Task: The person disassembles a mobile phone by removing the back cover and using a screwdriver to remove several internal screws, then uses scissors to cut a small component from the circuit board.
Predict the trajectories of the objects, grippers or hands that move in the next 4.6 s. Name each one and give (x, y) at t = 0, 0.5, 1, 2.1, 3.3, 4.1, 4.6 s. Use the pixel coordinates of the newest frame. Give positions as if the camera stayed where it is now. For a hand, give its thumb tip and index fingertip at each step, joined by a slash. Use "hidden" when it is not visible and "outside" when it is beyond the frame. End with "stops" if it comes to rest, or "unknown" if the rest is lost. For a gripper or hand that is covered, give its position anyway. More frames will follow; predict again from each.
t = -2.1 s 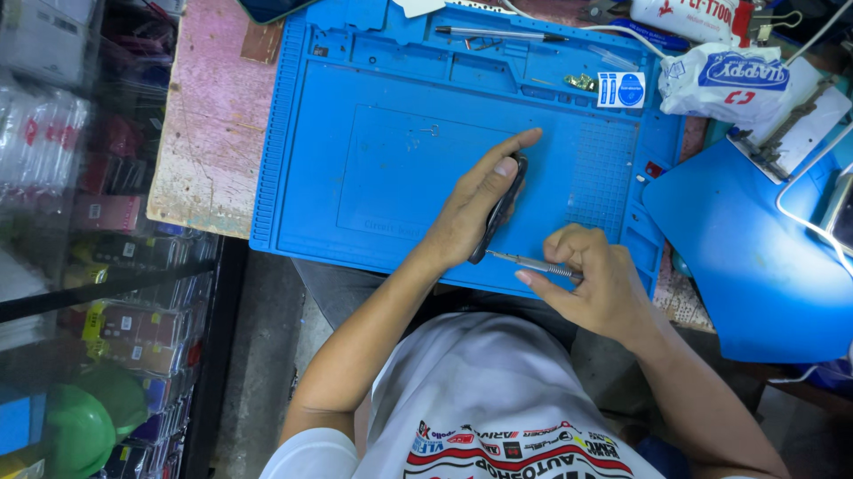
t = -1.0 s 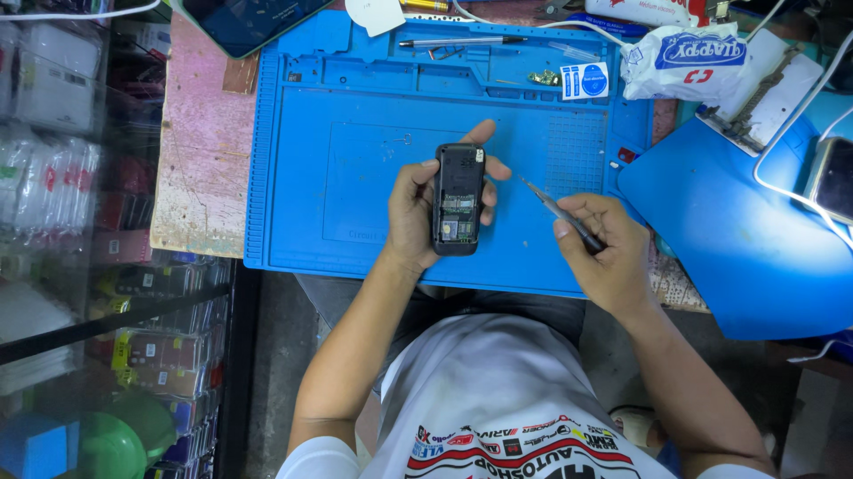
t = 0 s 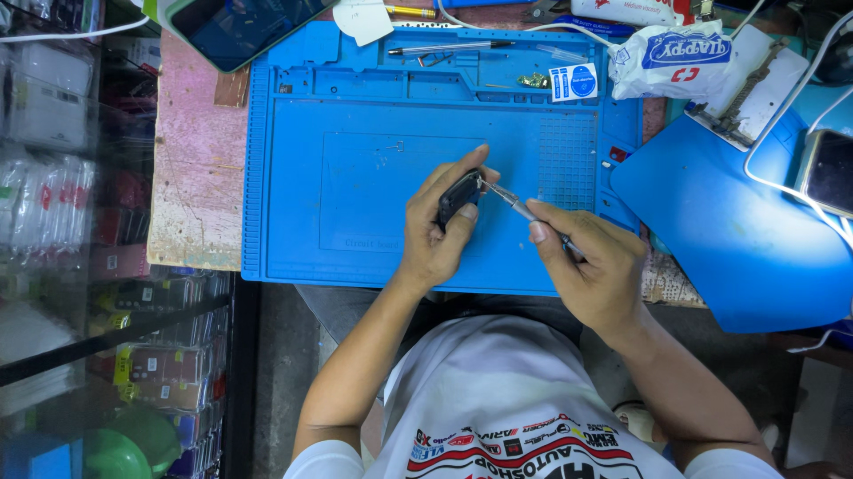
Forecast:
black keypad mobile phone: (458, 198) (452, 195) (481, 182) (493, 186) (456, 92) (474, 178) (475, 184)
silver precision screwdriver with red cap: (533, 217) (533, 188) (567, 153) (547, 196) (577, 150) (531, 218) (517, 214)
left hand: (472, 210)/(480, 149) (463, 206)/(466, 157) (498, 191)/(494, 162) (497, 197)/(519, 138) (436, 109)/(418, 82) (468, 193)/(453, 181) (476, 208)/(460, 198)
right hand: (537, 224)/(537, 200) (555, 193)/(524, 200) (558, 165)/(563, 161) (539, 205)/(552, 171) (570, 168)/(580, 137) (536, 217)/(535, 198) (523, 220)/(501, 229)

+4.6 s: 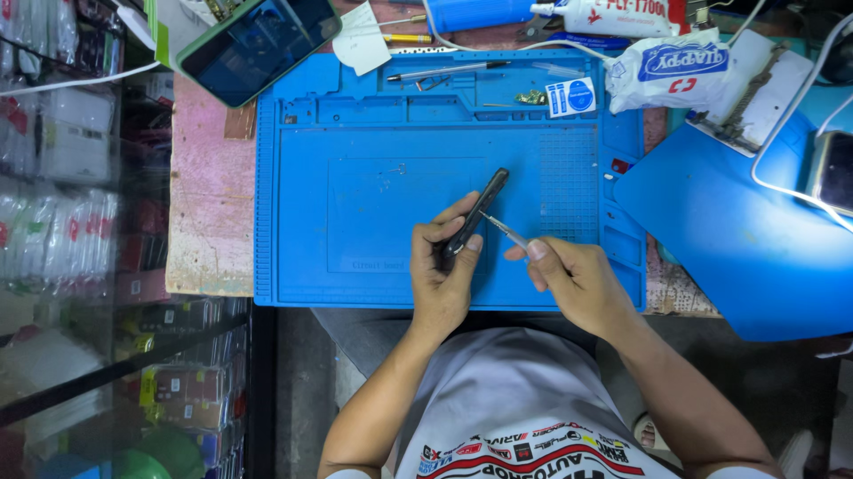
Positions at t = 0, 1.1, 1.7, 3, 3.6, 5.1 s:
black keypad mobile phone: (473, 217) (474, 220) (484, 210) (542, 236) (480, 209) (500, 203)
silver precision screwdriver with red cap: (521, 242) (536, 235) (541, 233) (544, 196) (562, 231) (548, 235)
left hand: (476, 240)/(459, 232) (482, 235)/(466, 227) (484, 233)/(469, 224) (494, 231)/(496, 236) (456, 211)/(474, 165) (491, 228)/(501, 182)
right hand: (527, 249)/(506, 257) (528, 244)/(568, 225) (536, 245)/(564, 214) (561, 231)/(562, 196) (560, 235)/(565, 214) (541, 238)/(566, 229)

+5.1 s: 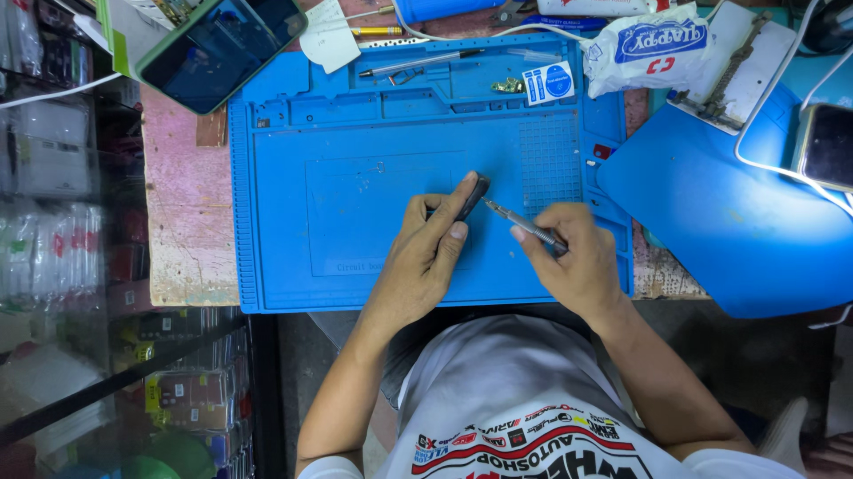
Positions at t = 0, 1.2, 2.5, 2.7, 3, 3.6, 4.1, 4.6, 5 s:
black keypad mobile phone: (471, 198) (471, 205) (432, 157) (476, 101) (442, 56) (441, 78) (435, 188) (436, 212) (440, 219)
silver precision screwdriver with red cap: (526, 226) (525, 231) (528, 209) (545, 170) (542, 108) stops
left hand: (464, 225)/(471, 177) (462, 229)/(471, 181) (475, 180)/(462, 135) (493, 127)/(493, 83) (455, 31)/(466, 26) (413, 55)/(454, 38) (453, 214)/(388, 138) (451, 233)/(396, 158) (452, 238)/(402, 158)
right hand: (520, 230)/(545, 219) (518, 234)/(544, 219) (527, 221)/(529, 197) (544, 182)/(545, 159) (540, 119)/(547, 99) (468, 141)/(473, 94) (481, 242)/(465, 202) (477, 261)/(461, 223) (482, 264)/(465, 234)

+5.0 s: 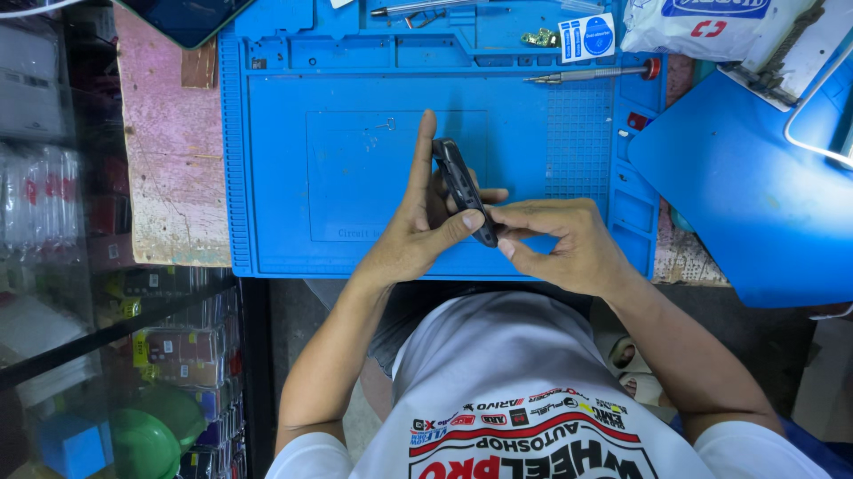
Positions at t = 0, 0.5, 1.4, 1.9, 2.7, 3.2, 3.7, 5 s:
black keypad mobile phone: (464, 192) (464, 193) (502, 203) (483, 195) (489, 199) (489, 196) (473, 206) (473, 217)
left hand: (478, 215)/(425, 117) (481, 220)/(434, 124) (487, 227)/(435, 127) (475, 198)/(457, 129) (506, 225)/(467, 132) (508, 220)/(477, 136) (499, 224)/(460, 157) (497, 239)/(469, 184)
right hand: (506, 244)/(491, 210) (505, 244)/(487, 213) (517, 226)/(513, 181) (504, 238)/(500, 189) (528, 250)/(505, 207) (527, 248)/(504, 208) (535, 213)/(515, 178) outside

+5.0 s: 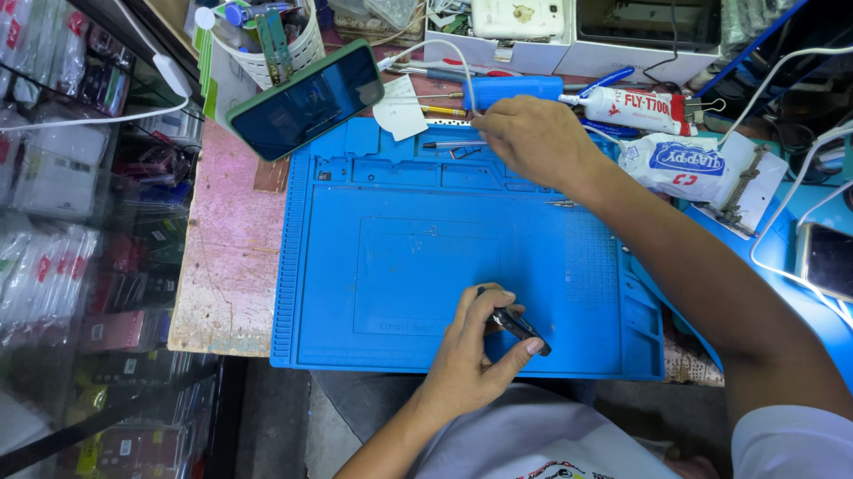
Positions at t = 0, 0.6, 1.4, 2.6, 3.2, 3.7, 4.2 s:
black keypad mobile phone: (514, 323) (518, 325) (532, 331) (521, 333) (520, 326) (518, 325) (504, 311)
white Happy tissue pack: (674, 168) (674, 168) (779, 156) (716, 170) stops
left hand: (535, 342)/(512, 296) (539, 343)/(514, 293) (545, 349)/(521, 299) (539, 347)/(511, 295) (540, 348)/(514, 298) (541, 348)/(511, 291) (526, 333)/(474, 260)
right hand: (486, 137)/(476, 122) (492, 132)/(478, 119) (635, 113)/(619, 97) (493, 66)/(478, 63) (473, 70)/(474, 70) (464, 68)/(467, 64) (553, 149)/(556, 107)

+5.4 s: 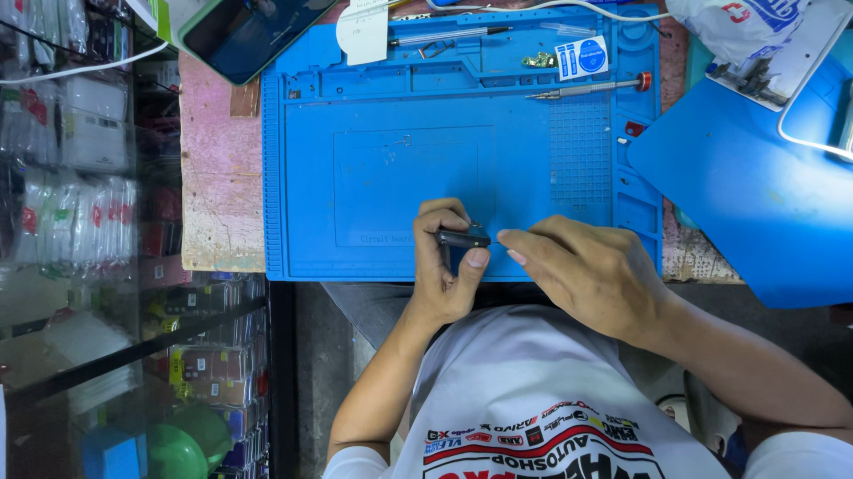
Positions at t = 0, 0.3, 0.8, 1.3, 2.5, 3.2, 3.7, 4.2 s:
black keypad mobile phone: (462, 239) (460, 239) (463, 237) (460, 237) (419, 227) (429, 199) (421, 177) (451, 87)
black phone front cover: hidden hidden hidden hidden hidden (427, 197) (439, 171) (514, 46)
silver craft knife: (497, 239) (494, 241) (495, 239) (488, 236) hidden (492, 120) stops
left hand: (483, 251)/(458, 220) (482, 253)/(457, 220) (479, 250)/(460, 220) (492, 244)/(457, 221) (413, 235)/(396, 166) (370, 195)/(404, 155) (361, 167)/(403, 123) (403, 14)/outside
right hand: (515, 258)/(506, 233) (513, 259)/(506, 239) (512, 253)/(508, 236) (505, 252)/(499, 232) (495, 203)/(492, 186) (422, 230)/(416, 154) (439, 195)/(449, 142) (468, 139)/(486, 69)

